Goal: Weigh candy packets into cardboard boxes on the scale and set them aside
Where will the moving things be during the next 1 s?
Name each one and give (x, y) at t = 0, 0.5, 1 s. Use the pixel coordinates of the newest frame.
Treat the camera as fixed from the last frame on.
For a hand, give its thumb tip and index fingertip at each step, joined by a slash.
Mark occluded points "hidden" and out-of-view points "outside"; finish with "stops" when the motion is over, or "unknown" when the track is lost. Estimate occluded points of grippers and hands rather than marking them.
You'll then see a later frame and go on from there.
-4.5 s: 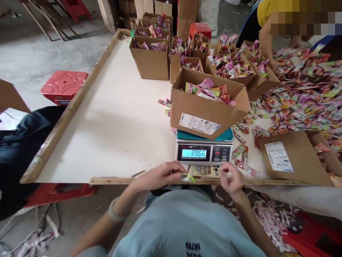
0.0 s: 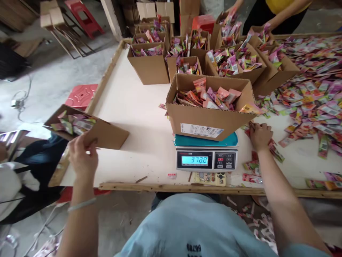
cardboard box of candy with shipping label: (90, 130) (77, 125) (77, 125)
handful of candy packets: (255, 133) outside (216, 91)
left hand: (99, 144)/(89, 132) (76, 143)/(50, 130) (87, 143)/(65, 130)
right hand: (251, 126)/(252, 126) (315, 56)/(303, 65) (270, 102)/(290, 91)

